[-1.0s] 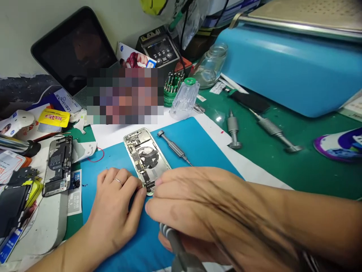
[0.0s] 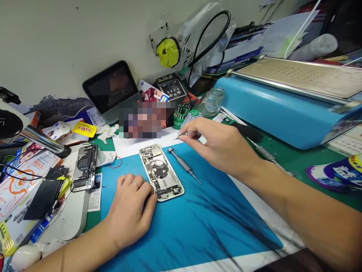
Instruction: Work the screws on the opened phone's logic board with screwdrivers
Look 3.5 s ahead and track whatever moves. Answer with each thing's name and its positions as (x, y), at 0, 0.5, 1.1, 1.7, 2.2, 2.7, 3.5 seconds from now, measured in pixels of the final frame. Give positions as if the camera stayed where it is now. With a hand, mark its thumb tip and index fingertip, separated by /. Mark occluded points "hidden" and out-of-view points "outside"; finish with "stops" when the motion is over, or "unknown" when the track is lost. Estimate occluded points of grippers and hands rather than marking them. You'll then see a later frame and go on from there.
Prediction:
grey precision screwdriver: (193, 134) (194, 145) hidden hidden (180, 172) stops
grey precision screwdriver with long thin tip: (184, 165) (184, 165) (184, 165) (186, 161) (182, 152) (183, 168) (171, 194)
right hand: (184, 136)/(190, 142) (189, 144)/(192, 150) (174, 161)/(182, 160) (176, 156)/(185, 162) (177, 150)/(184, 153) (177, 175)/(169, 168) (172, 202)/(175, 197)

